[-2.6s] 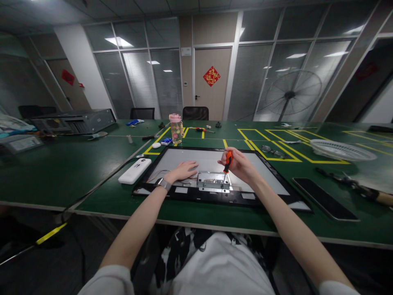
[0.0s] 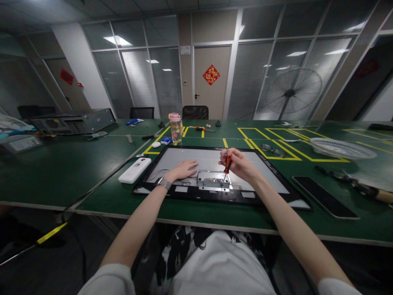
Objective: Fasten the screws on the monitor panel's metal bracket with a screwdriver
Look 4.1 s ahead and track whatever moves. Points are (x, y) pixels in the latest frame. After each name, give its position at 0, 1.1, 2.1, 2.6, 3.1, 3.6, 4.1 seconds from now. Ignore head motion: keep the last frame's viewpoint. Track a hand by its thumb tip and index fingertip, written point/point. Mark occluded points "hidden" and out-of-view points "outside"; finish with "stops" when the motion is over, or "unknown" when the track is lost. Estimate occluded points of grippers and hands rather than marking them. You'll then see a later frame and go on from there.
right hand: (231, 155)/(228, 156) (226, 156)/(223, 149) (224, 159)/(223, 151) (223, 160)/(222, 150) (223, 159)/(223, 148) (223, 164)/(222, 152) (224, 162)/(222, 151)

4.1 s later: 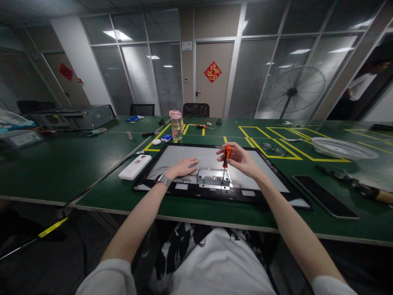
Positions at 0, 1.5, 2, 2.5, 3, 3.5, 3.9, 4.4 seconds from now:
right hand: (225, 160)/(223, 149) (227, 155)/(223, 147) (230, 151)/(225, 147) (230, 151)/(226, 150) (230, 152)/(227, 149) (229, 153)/(225, 148) (229, 153)/(225, 149) (226, 157)/(224, 149)

